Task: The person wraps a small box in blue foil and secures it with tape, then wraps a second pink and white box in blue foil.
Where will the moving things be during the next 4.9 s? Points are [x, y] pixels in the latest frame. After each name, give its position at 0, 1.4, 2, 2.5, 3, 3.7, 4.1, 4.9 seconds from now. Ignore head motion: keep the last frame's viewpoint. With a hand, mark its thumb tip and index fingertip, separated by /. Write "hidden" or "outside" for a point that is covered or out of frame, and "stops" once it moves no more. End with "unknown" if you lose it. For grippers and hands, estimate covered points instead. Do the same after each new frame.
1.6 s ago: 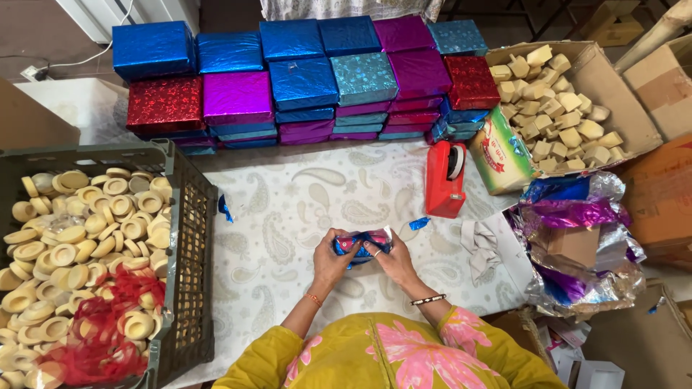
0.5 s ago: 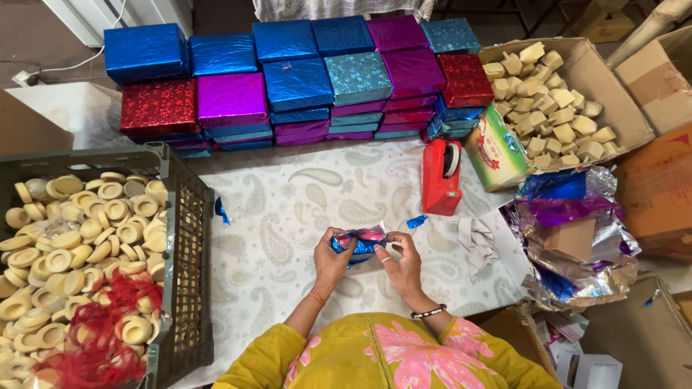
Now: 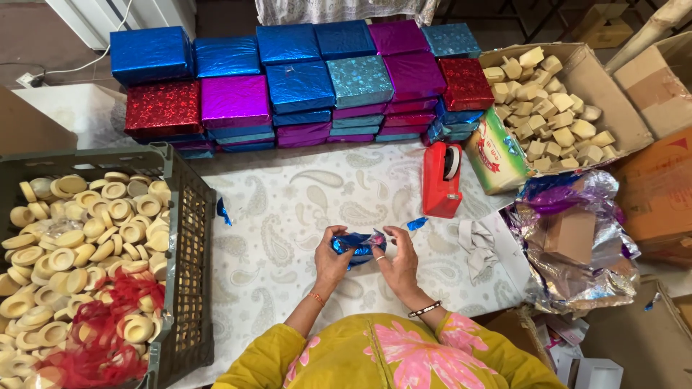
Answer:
left hand: [355, 246]/[344, 229] [339, 242]/[332, 249] [349, 258]/[332, 226] [354, 248]/[333, 233] [341, 248]/[334, 251] [348, 246]/[326, 227] [339, 241]/[334, 238] [352, 249]/[336, 225]
right hand: [375, 248]/[385, 231] [362, 248]/[367, 235] stops

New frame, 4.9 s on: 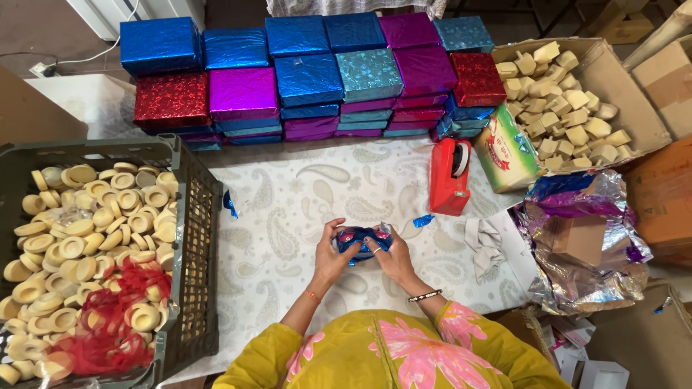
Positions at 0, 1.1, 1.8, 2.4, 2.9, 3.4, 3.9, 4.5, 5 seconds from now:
left hand: [358, 244]/[342, 220] [358, 238]/[353, 232] [358, 237]/[352, 232] [362, 252]/[337, 225] [364, 257]/[352, 231] [363, 259]/[364, 240] [366, 267]/[367, 260] [335, 242]/[338, 232] [341, 241]/[340, 231]
right hand: [367, 240]/[372, 232] [384, 248]/[389, 243] [378, 247]/[383, 238] [380, 248]/[397, 226] [382, 257]/[395, 229] [388, 260]/[396, 231] [399, 255]/[391, 236] [395, 254]/[387, 239] [385, 248]/[377, 239]

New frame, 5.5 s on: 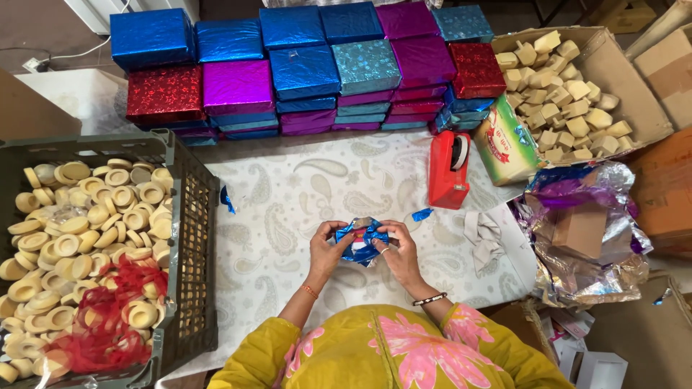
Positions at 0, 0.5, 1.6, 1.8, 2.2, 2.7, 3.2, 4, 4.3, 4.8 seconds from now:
left hand: [352, 235]/[346, 226] [350, 238]/[338, 224] [337, 241]/[338, 222] [341, 233]/[334, 217] [378, 245]/[365, 237] [354, 227]/[349, 217] [337, 240]/[338, 227] [347, 234]/[339, 216] [345, 244]/[334, 237] [334, 235]/[333, 233]
right hand: [375, 242]/[377, 232] [374, 242]/[384, 220] [375, 241]/[382, 222] [374, 241]/[382, 221] [382, 244]/[386, 220] [381, 243]/[385, 222] [392, 244]/[387, 223] [370, 239]/[376, 221] [374, 242]/[382, 216] [368, 252]/[371, 231]

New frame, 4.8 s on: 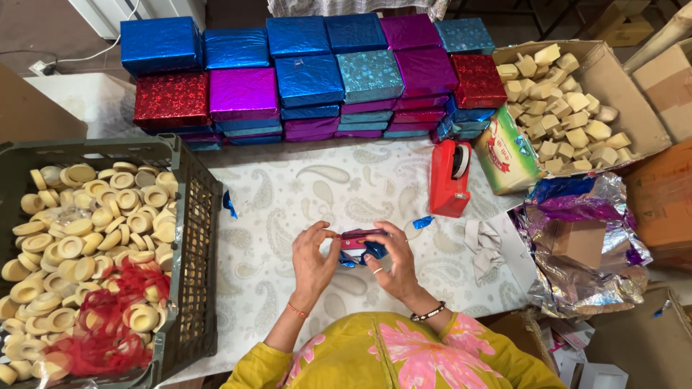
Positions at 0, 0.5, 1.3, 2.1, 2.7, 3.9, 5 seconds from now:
small pink and white box in blue foil: [359, 246] [352, 246] [361, 244] [362, 247] [362, 244] [366, 231] [371, 216]
left hand: [336, 240]/[335, 238] [349, 263]/[338, 224] [334, 247]/[334, 234] [350, 242]/[344, 233] [352, 264]/[339, 228] [360, 246]/[350, 221] [385, 224]/[374, 218]
right hand: [370, 258]/[373, 236] [343, 261]/[349, 245] [391, 241]/[392, 226] [373, 243]/[378, 231] [374, 241]/[375, 231] [388, 236]/[384, 211] [389, 225]/[388, 199]

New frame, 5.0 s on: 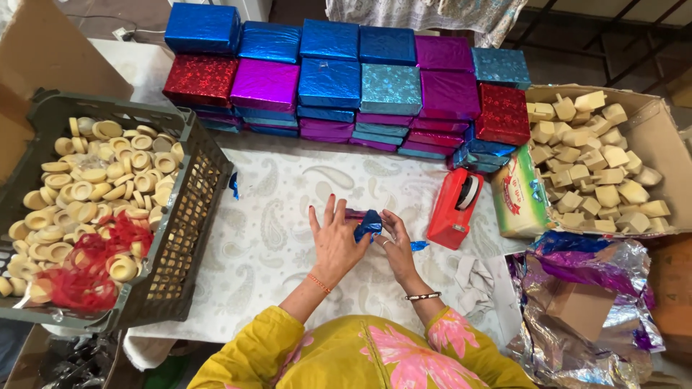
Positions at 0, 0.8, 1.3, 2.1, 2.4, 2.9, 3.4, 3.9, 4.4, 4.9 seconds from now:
left hand: [367, 235]/[358, 227] [369, 241]/[365, 238] [315, 223]/[318, 209] [335, 219]/[333, 211] [338, 219]/[334, 210] [341, 219]/[342, 210] [337, 223]/[343, 215] [338, 222]/[342, 215] [333, 237]/[342, 210] [350, 241]/[332, 195]
right hand: [377, 238]/[383, 211] [378, 239]/[386, 207] [386, 231]/[386, 207] [383, 231]/[376, 207] [369, 218]/[372, 208] [368, 220]/[367, 208] [369, 222]/[364, 211] [375, 240]/[361, 212] [366, 233]/[363, 209] [361, 240]/[378, 198]

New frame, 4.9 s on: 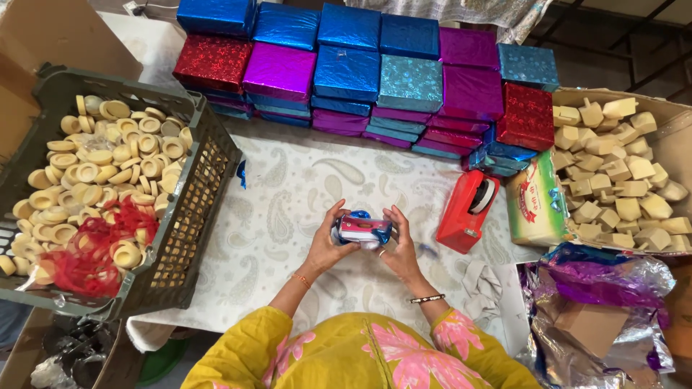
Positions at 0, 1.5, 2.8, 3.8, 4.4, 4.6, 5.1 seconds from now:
left hand: [359, 249]/[344, 200] [363, 222]/[353, 201] [352, 231]/[346, 227] [352, 225]/[354, 216] [352, 228]/[358, 220] stops
right hand: [370, 247]/[391, 207] [371, 221]/[380, 207] [368, 221]/[373, 214] [367, 222]/[370, 215] [369, 225]/[371, 216] [371, 230]/[371, 217] [373, 235]/[371, 221]

